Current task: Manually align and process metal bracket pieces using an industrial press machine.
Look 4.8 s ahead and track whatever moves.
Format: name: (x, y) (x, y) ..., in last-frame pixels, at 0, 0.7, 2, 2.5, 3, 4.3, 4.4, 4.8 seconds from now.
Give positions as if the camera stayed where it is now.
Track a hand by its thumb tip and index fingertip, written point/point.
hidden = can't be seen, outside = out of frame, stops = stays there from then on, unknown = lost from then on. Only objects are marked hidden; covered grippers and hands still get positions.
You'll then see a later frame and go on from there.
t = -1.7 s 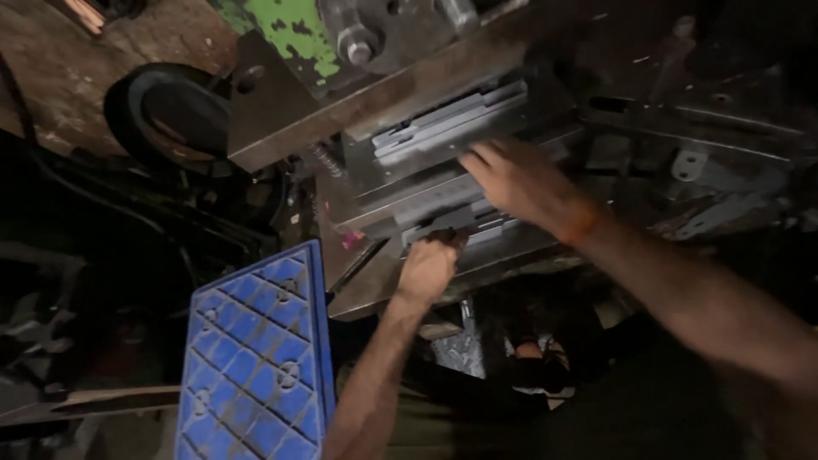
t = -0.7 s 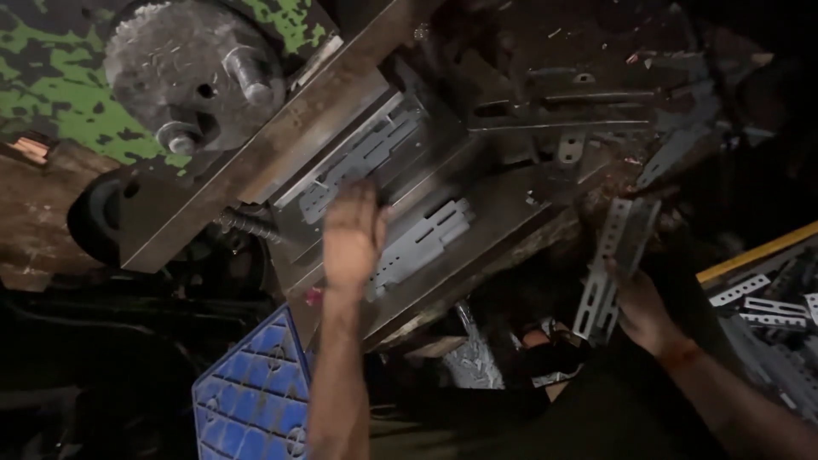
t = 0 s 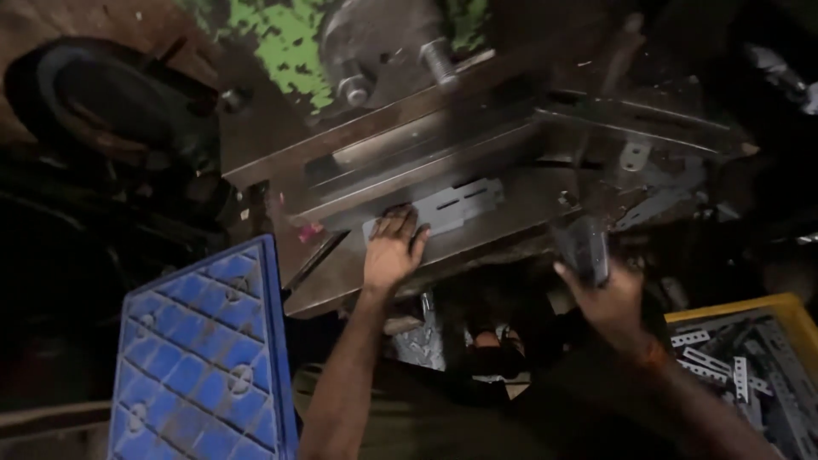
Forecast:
perforated metal bracket: (583, 250) (404, 174) (727, 429) (758, 414) hidden hidden hidden hidden
perforated metal bracket: (413, 127) (404, 144) (736, 427) (768, 412) hidden hidden hidden hidden
right hand: (561, 271)/(578, 271) (433, 172)/(430, 161) (714, 456)/outside (772, 448)/(781, 459) (756, 440)/(774, 433) (568, 321)/(570, 306) stops

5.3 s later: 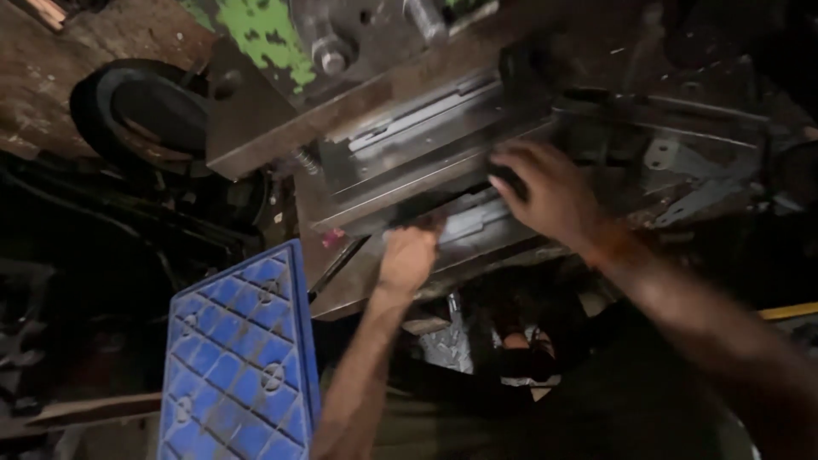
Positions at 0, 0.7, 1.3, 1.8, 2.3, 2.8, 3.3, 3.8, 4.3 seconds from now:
perforated metal bracket: (424, 120) (671, 246) (672, 287) (604, 233) (413, 169) (641, 250) (628, 277) (634, 245) (427, 190)
perforated metal bracket: (432, 211) (413, 125) (434, 107) (428, 109) (422, 112) (678, 248) (651, 282) (669, 237) (431, 190)
perforated metal bracket: hidden hidden hidden (436, 192) (433, 217) (407, 121) (429, 109) stops
left hand: (434, 246)/(439, 215) (403, 154)/(405, 121) (460, 237)/(436, 201) (418, 231)/(431, 208) (436, 251)/(449, 228) (390, 148)/(397, 112) (462, 209)/(458, 192) (455, 223)/(445, 215) (454, 224)/(446, 219)
right hand: (492, 183)/(496, 155) (676, 261)/(648, 271) (658, 282)/(640, 289) (596, 236)/(615, 229) (439, 141)/(419, 108) (644, 281)/(643, 266) (639, 280)/(621, 278) (613, 267)/(628, 263) (472, 178)/(462, 161)

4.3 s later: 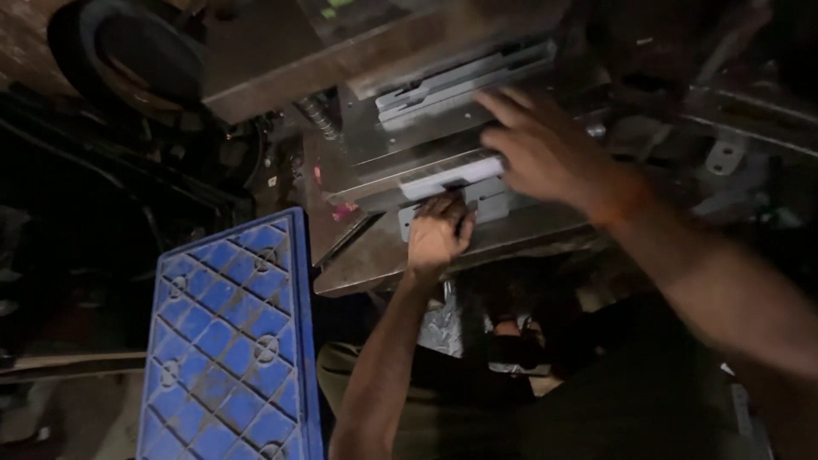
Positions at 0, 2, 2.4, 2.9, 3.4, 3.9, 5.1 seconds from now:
perforated metal bracket: (454, 176) (681, 205) hidden hidden hidden hidden hidden
perforated metal bracket: hidden hidden (401, 175) (452, 69) (445, 88) (445, 88) (659, 289)
perforated metal bracket: hidden hidden hidden hidden hidden (425, 184) (447, 87)
left hand: (473, 215)/(465, 208) (144, 297)/(135, 293) (383, 201)/(382, 202) (435, 98)/(446, 82) (472, 199)/(462, 171) (423, 212)/(427, 192) (484, 126)/(482, 100)
right hand: (504, 169)/(496, 149) (613, 228)/(636, 188) (612, 308)/(642, 263) (603, 310)/(616, 273) (606, 315)/(623, 276) (567, 234)/(576, 195) (652, 278)/(642, 284)

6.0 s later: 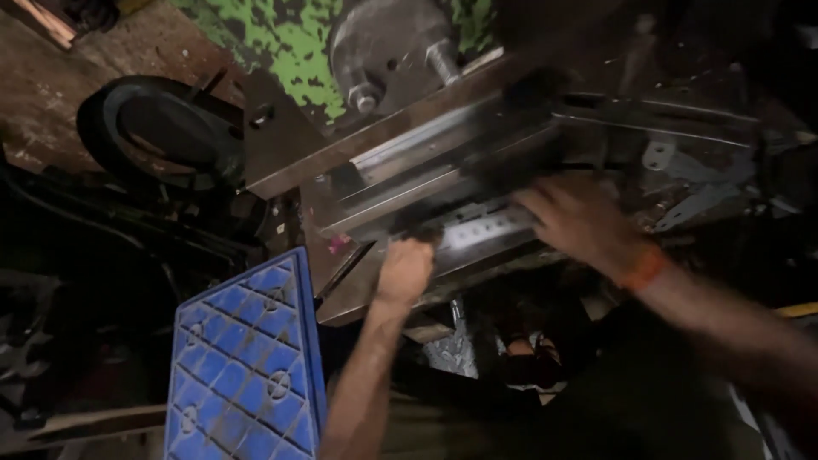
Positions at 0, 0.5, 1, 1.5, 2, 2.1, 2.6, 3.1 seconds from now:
perforated metal bracket: (492, 230) (424, 196) (624, 297) (627, 292) (626, 224) (574, 218) (425, 175) (594, 136)
perforated metal bracket: (419, 141) (424, 186) (652, 298) (648, 299) (639, 222) (578, 217) (427, 174) (594, 136)
perforated metal bracket: (428, 220) (411, 229) (430, 115) (430, 119) (424, 133) (423, 136) (418, 150) (592, 137)
left hand: (426, 261)/(431, 245) (425, 263)/(432, 242) (419, 141)/(421, 122) (458, 233)/(449, 217) (450, 237)/(441, 234) (449, 237)/(440, 231) (444, 236)/(438, 228) (286, 307)/(274, 316)
right hand: (532, 219)/(519, 194) (462, 184)/(458, 170) (643, 287)/(626, 296) (648, 286)/(629, 282) (601, 229)/(620, 214) (561, 207)/(572, 183) (459, 177)/(456, 159) (606, 160)/(610, 145)

